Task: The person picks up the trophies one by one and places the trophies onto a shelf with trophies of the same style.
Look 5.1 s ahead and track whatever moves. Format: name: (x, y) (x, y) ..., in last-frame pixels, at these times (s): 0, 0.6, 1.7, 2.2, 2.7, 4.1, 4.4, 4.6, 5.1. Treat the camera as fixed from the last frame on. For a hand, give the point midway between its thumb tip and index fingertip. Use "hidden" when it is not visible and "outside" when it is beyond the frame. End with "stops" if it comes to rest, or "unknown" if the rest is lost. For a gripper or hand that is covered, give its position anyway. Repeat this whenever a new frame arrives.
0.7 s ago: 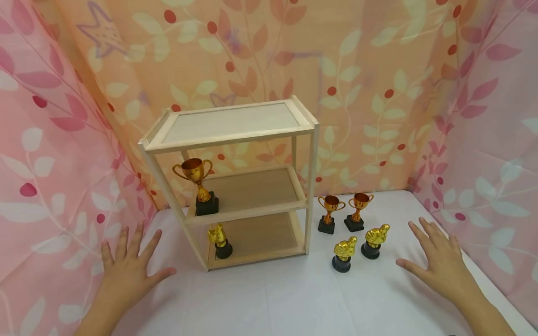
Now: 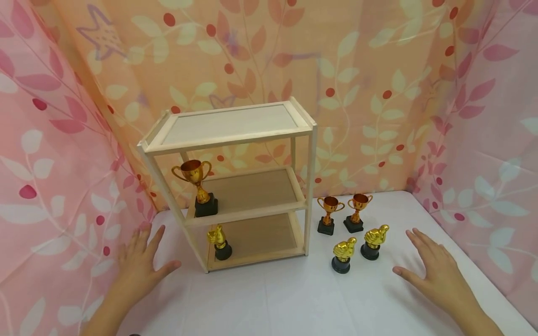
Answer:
left hand: (169, 246) (176, 239) (182, 231) (185, 232) stops
right hand: (401, 251) (397, 257) (379, 259) (370, 262) (362, 262) (350, 259) (347, 258) (346, 258) (343, 258)

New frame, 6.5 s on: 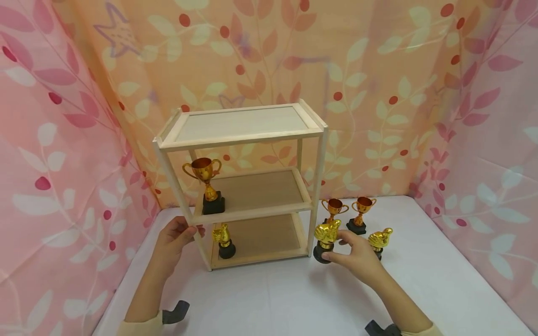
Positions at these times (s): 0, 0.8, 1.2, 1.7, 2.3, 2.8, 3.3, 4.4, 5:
gold thumbs-up trophy: (325, 241) (300, 245) (291, 244) (276, 244) (267, 241) (259, 238) (251, 236) (247, 238) (246, 238)
right hand: (324, 246) (300, 250) (290, 251) (275, 249) (267, 244) (259, 242) (251, 240) stops

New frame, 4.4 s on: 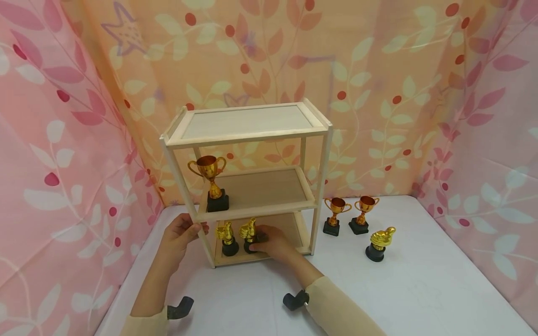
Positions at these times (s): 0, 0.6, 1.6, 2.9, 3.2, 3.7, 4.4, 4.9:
right hand: (250, 240) (251, 240) (266, 254) (343, 244) (366, 231) (384, 224) (388, 235) (385, 245)

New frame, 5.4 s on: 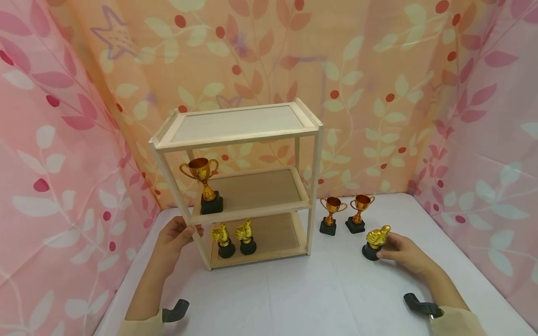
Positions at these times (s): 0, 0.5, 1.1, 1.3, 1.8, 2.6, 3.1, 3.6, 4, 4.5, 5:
gold thumbs-up trophy: (375, 243) (378, 231) (378, 208) (372, 208) (358, 215) (324, 236) (307, 242) (292, 246) (283, 243) (277, 238) (274, 235)
right hand: (377, 244) (379, 236) (377, 213) (373, 214) (358, 220) (324, 244) (305, 248) (292, 250) (283, 247) (278, 241) (275, 237)

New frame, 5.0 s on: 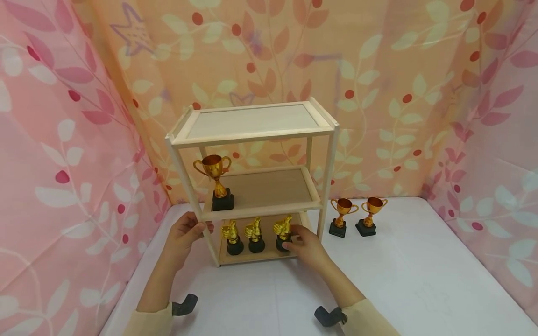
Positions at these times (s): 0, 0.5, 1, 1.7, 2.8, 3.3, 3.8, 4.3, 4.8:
right hand: (284, 236) (281, 234) (279, 236) (277, 237) (277, 237) (279, 237) (284, 241) (293, 251) (311, 249)

